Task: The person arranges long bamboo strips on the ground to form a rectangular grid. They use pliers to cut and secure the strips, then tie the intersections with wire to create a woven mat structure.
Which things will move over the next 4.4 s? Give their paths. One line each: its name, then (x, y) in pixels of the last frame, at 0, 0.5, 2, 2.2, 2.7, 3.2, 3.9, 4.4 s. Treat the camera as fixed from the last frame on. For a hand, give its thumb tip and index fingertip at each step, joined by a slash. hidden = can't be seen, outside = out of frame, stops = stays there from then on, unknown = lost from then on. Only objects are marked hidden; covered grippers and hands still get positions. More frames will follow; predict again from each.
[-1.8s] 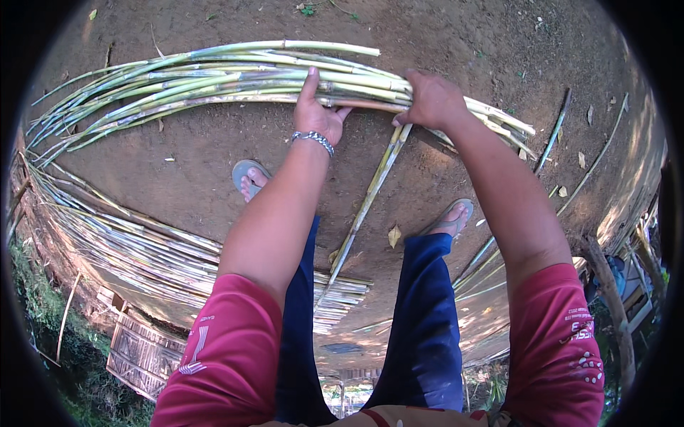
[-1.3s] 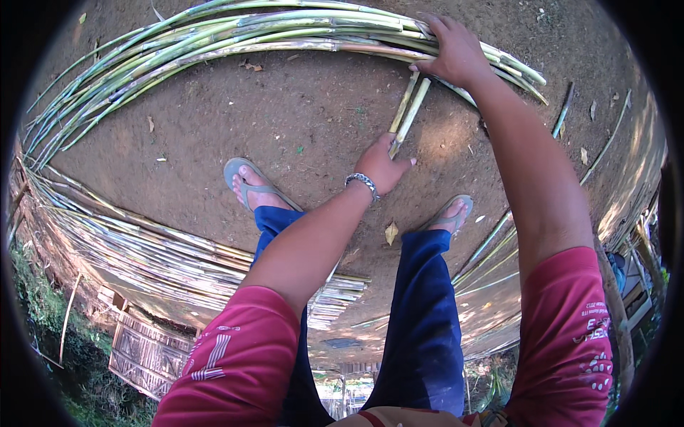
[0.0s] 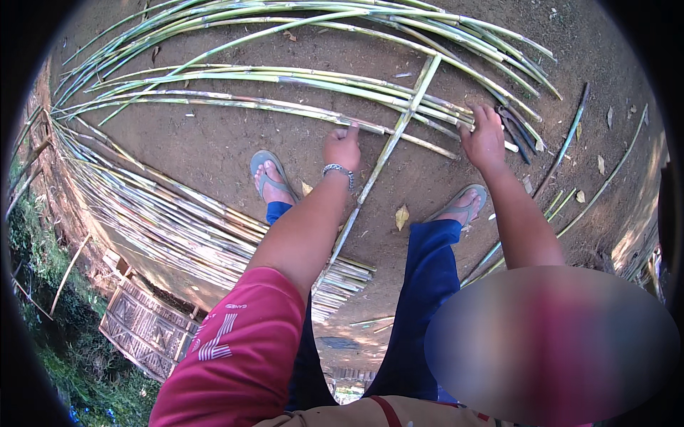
pair of green and reddish bamboo poles: (273, 105) (252, 99) (249, 149) (209, 147) stops
thin yellow-green bamboo pole: hidden hidden hidden hidden hidden hidden (243, 108) (235, 137)
thick pale bamboo pole: (310, 81) (310, 81) (310, 81) (310, 81) (310, 81) (310, 81) (284, 69) (285, 107)
left hand: (355, 125)/(349, 134) (319, 109)/(316, 114) (310, 166)/(291, 165) (333, 123)/(319, 104) (304, 86)/(282, 81) (307, 70)/(301, 75) (306, 121)/(304, 122) (304, 154)/(309, 161)
right hand: (462, 126)/(469, 106) (414, 141)/(417, 128) (393, 209)/(396, 185) (423, 153)/(435, 128) (454, 128)/(464, 119) (440, 122)/(446, 114) (450, 114)/(454, 96) (433, 170)/(436, 145)

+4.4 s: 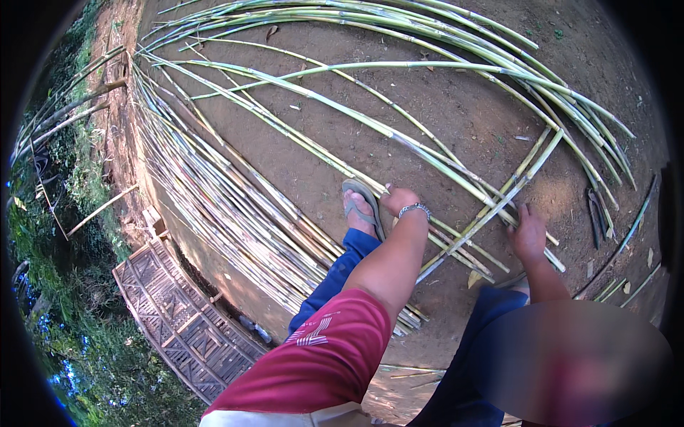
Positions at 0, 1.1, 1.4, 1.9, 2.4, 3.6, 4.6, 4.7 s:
split bamboo strip: (462, 240) (462, 240) (462, 240) (467, 230) (457, 225) (436, 250) stops
curved pale green bamboo pole: (417, 64) (417, 64) (407, 58) (426, 76) (359, 128) (376, 145) (340, 168) (340, 168)
thick pale bamboo pole: (390, 131) (378, 135) (383, 143) (390, 141) (390, 141) (388, 147) (384, 166) (385, 163)
left hand: (386, 184)/(388, 192) (415, 148)/(410, 144) (410, 152)/(392, 151) (511, 193)/(504, 177) (495, 197)/(492, 178) (435, 181)/(441, 171) (424, 242)/(436, 219) (421, 244)/(435, 220)
right hand: (512, 229)/(520, 204) (533, 140)/(536, 120) (558, 94)/(553, 76) (573, 128)/(576, 120) (522, 219)/(524, 211) (508, 233)/(506, 213) (492, 238)/(497, 230) (494, 235)/(499, 228)

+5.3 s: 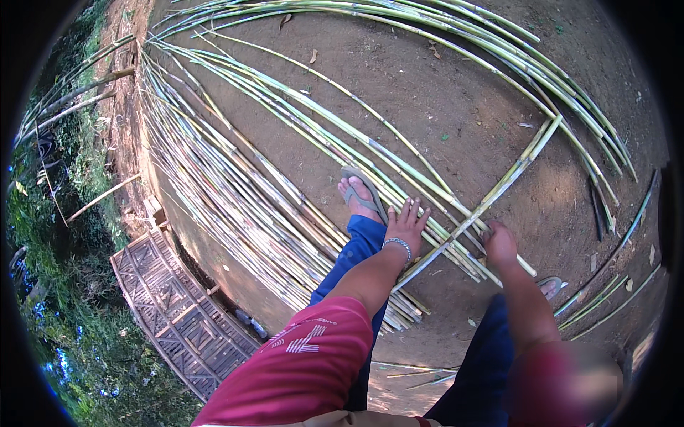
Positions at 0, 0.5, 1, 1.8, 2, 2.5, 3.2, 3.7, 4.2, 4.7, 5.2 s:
pair of green and reddish bamboo poles: (310, 133) (310, 133) (310, 133) (310, 133) (310, 133) (310, 133) (310, 133) (310, 133) (310, 133) (310, 133) (374, 145)
thick pale bamboo pole: (369, 141) (345, 121) stops
yellow-green bamboo pole: hidden hidden hidden hidden hidden (453, 28) (481, 50) (477, 73) (399, 101) (379, 159) (338, 157)
left hand: (416, 238)/(426, 208) (442, 252)/(434, 236) unknown
right hand: (485, 235)/(489, 226) (538, 322)/(550, 304) (374, 373)/(394, 353) (641, 306)/(648, 294) (610, 264)/(613, 250) (577, 108)/(574, 92) (585, 139)/(576, 116) (578, 163)/(568, 140) (538, 197)/(536, 184) (508, 240)/(503, 220) (416, 218)/(411, 198)

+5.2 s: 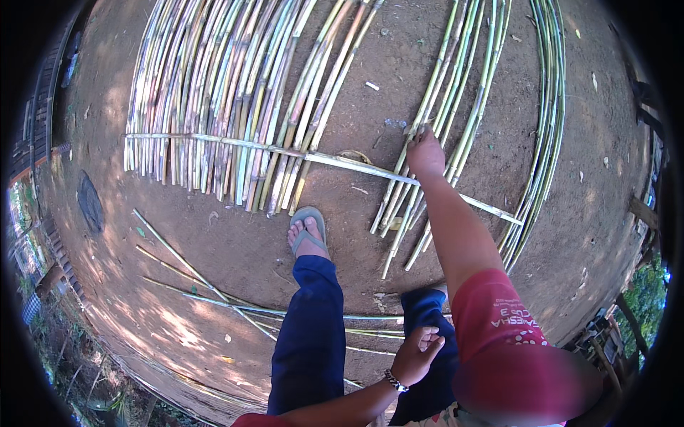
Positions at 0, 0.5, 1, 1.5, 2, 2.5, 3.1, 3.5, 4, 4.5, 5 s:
pair of green and reddish bamboo poles: (438, 80) (389, 61) (375, 66) (412, 55) (386, 59) (420, 63) (416, 50) stops
tan mottled bamboo pole: (337, 75) (337, 75) (337, 75) (337, 75) (337, 75) (337, 75) (353, 34) (358, 34) (350, 40) (351, 47) (343, 54)
left hand: (440, 341)/(435, 332) (426, 339)/(424, 331) (414, 338)/(410, 330) (403, 337)/(400, 329) (383, 326)/(384, 320) (385, 319)/(385, 307) (370, 297)/(370, 287) (373, 293)/(373, 284) (384, 296)/(382, 288) (301, 229)/(307, 225) (333, 221)/(302, 182)
right hand: (413, 143)/(425, 131) (356, 122)/(386, 109) (346, 122)/(375, 104) (384, 87)/(392, 97) (359, 91)/(372, 95) (392, 102)/(404, 105) (340, 51)/(356, 41) (350, 49)/(371, 41) (333, 51)/(356, 42) (353, 52)/(363, 50) (338, 50)/(353, 43)

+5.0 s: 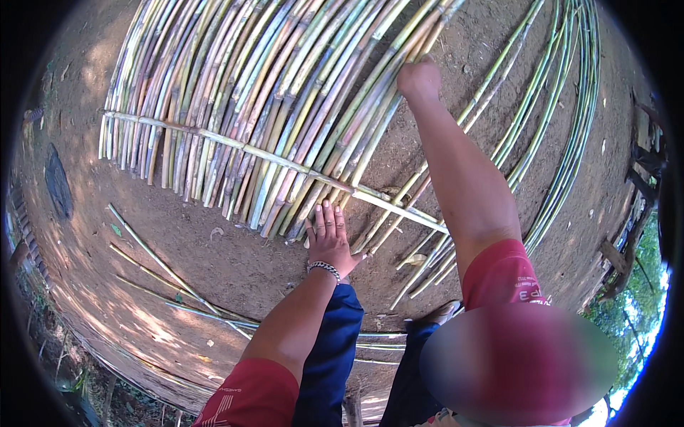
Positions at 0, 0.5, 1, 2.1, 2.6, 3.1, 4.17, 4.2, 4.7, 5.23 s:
pair of green and reddish bamboo poles: (478, 101) (478, 101) (478, 101) (440, 119) (412, 118) (420, 139) stops
thin yellow-green bamboo pole: (524, 112) (524, 112) (524, 112) (524, 112) (524, 112) (524, 112) (469, 132) (468, 131) (473, 130) (441, 133)
curved pale green bamboo pole: (530, 107) (530, 107) (530, 107) (530, 107) (530, 107) (530, 107) (471, 130) (471, 129) (475, 128) (438, 130)
tan mottled bamboo pole: (411, 75) (394, 126) stops
left hand: (360, 255)/(331, 208) (350, 254)/(328, 206) (342, 303)/(310, 282) (376, 260)/(355, 227) (367, 263)/(343, 232) (356, 265)/(337, 232) (374, 257)/(367, 252) (374, 258)/(367, 253) (381, 262)/(373, 258) (359, 253)/(353, 248)
right hand: (406, 68)/(420, 63) (450, 201)/(460, 187) (439, 280)/(441, 264) (422, 131)/(419, 125) (401, 119)/(398, 117) (464, 150)/(463, 142) (437, 160)/(446, 149) (436, 159)/(444, 147) (450, 153)/(451, 149) (443, 136)/(438, 131)

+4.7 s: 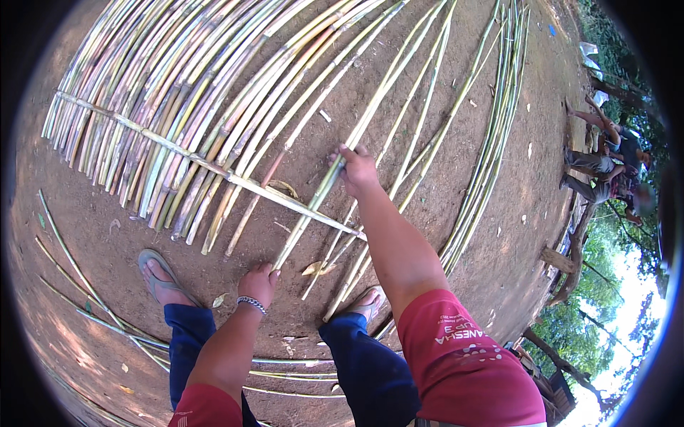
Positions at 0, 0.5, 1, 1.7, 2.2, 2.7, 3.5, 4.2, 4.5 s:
thin yellow-green bamboo pole: (363, 120) (327, 121) (308, 119) (303, 123) (295, 122) (290, 124) stops
curved pale green bamboo pole: (367, 120) (333, 131) (309, 130) (308, 132) (297, 130) (291, 130) stops
slender yellowish bamboo pole: (417, 133) (417, 133) (417, 133) (417, 133) (417, 133) (417, 133) (417, 133) (331, 167) (288, 144)
left hand: (276, 272)/(268, 269) (249, 258)/(244, 254) (234, 263)/(221, 259) (221, 263)/(220, 258) (225, 262)/(225, 255) (254, 245)/(240, 211) (232, 226)/(247, 197) (237, 231)/(243, 198) (236, 226)/(240, 196)
right hand: (342, 147)/(344, 146) (331, 128)/(328, 126) (309, 123)/(317, 119) (303, 118)/(302, 117) (285, 137)/(288, 133) (272, 152)/(284, 137) (310, 161)/(321, 144) (283, 241)/(297, 224) (245, 210)/(258, 192)

